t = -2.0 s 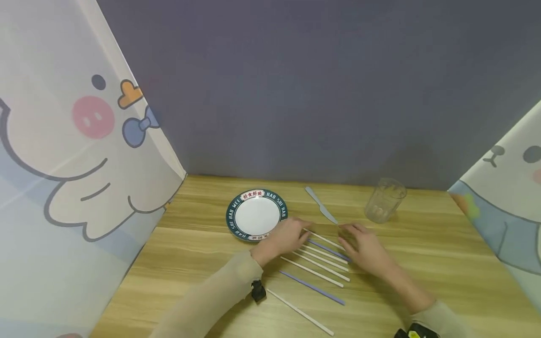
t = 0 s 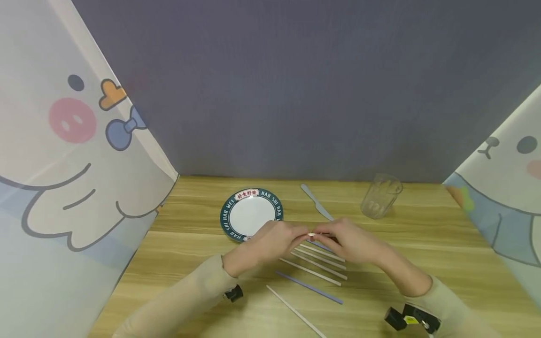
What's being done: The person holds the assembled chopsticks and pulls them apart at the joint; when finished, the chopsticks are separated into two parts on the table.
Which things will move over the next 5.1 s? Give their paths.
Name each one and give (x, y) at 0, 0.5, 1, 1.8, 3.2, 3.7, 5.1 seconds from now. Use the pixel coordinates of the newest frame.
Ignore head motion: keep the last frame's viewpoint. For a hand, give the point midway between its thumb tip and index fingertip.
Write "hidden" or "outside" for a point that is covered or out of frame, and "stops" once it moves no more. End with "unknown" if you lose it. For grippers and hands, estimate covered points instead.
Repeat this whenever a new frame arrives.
white chopstick tip half: (309, 235) (307, 234) (310, 229) (310, 232) (307, 237) (307, 235) (283, 230)
white chopstick handle half: (314, 235) (313, 234) (315, 229) (316, 232) (313, 237) (314, 236) (341, 224)
left hand: (306, 243) (306, 243) (307, 239) (307, 240) (304, 245) (304, 244) (281, 238)
right hand: (314, 246) (315, 244) (316, 238) (316, 239) (316, 242) (316, 242) (342, 229)

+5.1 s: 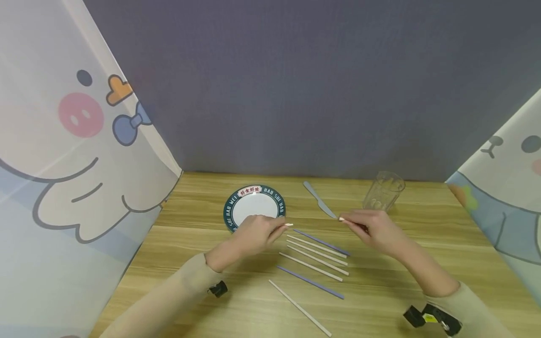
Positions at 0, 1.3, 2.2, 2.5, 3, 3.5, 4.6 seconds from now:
white chopstick tip half: (286, 225) (247, 246) (245, 251) stops
white chopstick handle half: (344, 220) (376, 236) hidden hidden (391, 247) stops
purple chopstick tip half: (305, 235) (305, 235) (305, 235) (305, 235) (305, 235) (311, 238) (297, 227)
purple chopstick handle half: (334, 249) (334, 249) (334, 249) (334, 249) (334, 249) (325, 242) (320, 228)
left hand: (284, 233) (248, 253) (256, 250) (282, 230) (311, 235) (311, 240) (299, 231)
right hand: (345, 225) (379, 243) (374, 243) (352, 243) (332, 244) (330, 250) (317, 232)

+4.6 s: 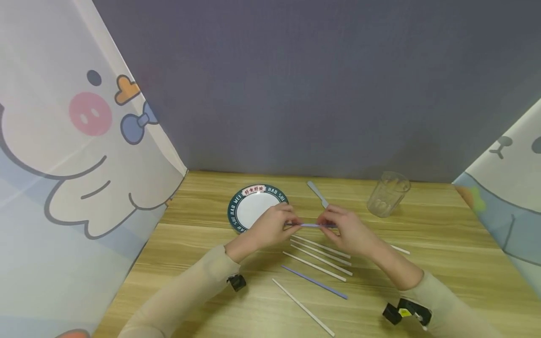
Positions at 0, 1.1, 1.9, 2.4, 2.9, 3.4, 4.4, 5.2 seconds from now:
purple chopstick tip half: (300, 225) (287, 230) (248, 237) (247, 241) (250, 253) (252, 259) stops
purple chopstick handle half: (323, 226) (341, 229) (376, 235) (379, 242) (380, 246) (382, 247) (388, 251) (388, 251)
white chopstick tip half: (304, 240) (304, 240) (304, 240) (304, 240) (304, 240) (304, 240) (304, 240) (306, 224)
white chopstick handle half: (335, 252) (335, 252) (335, 252) (335, 252) (335, 252) (335, 252) (335, 252) (331, 225)
left hand: (302, 230) (288, 235) (243, 243) (242, 251) (242, 262) (248, 259) (309, 247) (316, 230)
right hand: (321, 231) (339, 235) (377, 240) (383, 249) (383, 252) (370, 250) (331, 255) (328, 231)

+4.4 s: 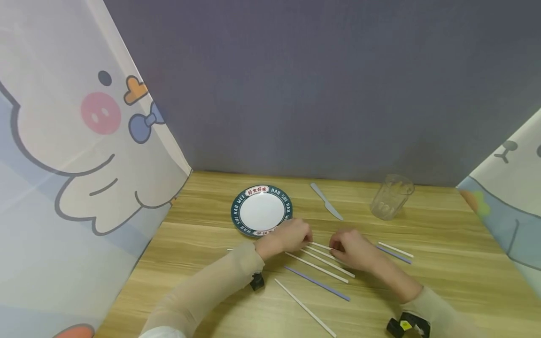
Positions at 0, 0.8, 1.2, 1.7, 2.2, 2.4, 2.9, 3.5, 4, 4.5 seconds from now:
white chopstick tip half: (314, 244) (309, 224) (306, 223) (305, 223) (312, 224) (316, 228) (298, 214) (276, 220) (254, 234) (255, 259)
white chopstick handle half: (328, 248) (334, 226) (332, 225) (322, 226) (324, 225) (324, 229) (355, 221) (376, 223) (385, 231) (385, 249)
left hand: (311, 248) (319, 231) (315, 229) (313, 231) (314, 234) (316, 237) (298, 224) (278, 226) (257, 241) (250, 267)
right hand: (333, 256) (330, 232) (326, 230) (324, 231) (325, 232) (326, 234) (356, 228) (377, 227) (388, 238) (393, 256)

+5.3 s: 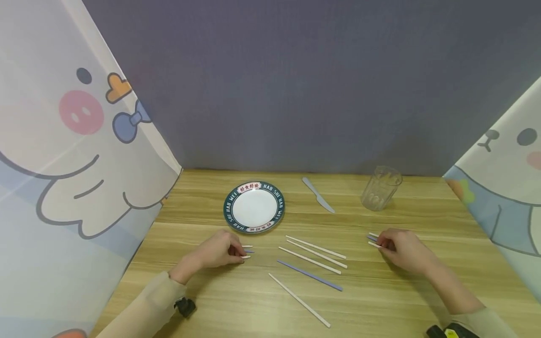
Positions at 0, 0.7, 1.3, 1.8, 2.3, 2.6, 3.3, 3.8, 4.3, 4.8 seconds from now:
white chopstick handle half: (376, 246) (385, 249) (393, 253) (393, 253) hidden hidden hidden hidden hidden hidden
white chopstick tip half: (298, 240) (298, 240) (298, 240) (302, 237) (295, 219) (295, 218) (297, 219) (298, 220) (298, 220) (308, 219)
white chopstick handle half: (330, 253) (330, 253) (330, 253) (321, 240) (318, 221) stops
left hand: (241, 265) (286, 231) (309, 246) (306, 242) (305, 224) (308, 223) (307, 225) (307, 226) stops
right hand: (384, 252) (351, 235) (323, 252) (320, 244) (312, 225) (313, 224) (314, 225) (316, 227) stops

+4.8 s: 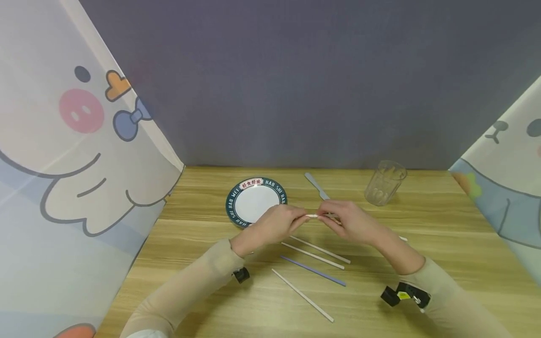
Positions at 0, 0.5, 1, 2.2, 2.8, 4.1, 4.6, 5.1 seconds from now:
white chopstick handle half: (316, 216) (317, 219) (317, 220) (314, 220) (315, 224) (317, 225) (318, 225) (332, 214)
left hand: (306, 224) (303, 228) (303, 230) (300, 230) (303, 233) (303, 235) (304, 235) (294, 230)
right hand: (321, 223) (321, 226) (321, 226) (316, 226) (317, 229) (321, 230) (321, 230) (336, 220)

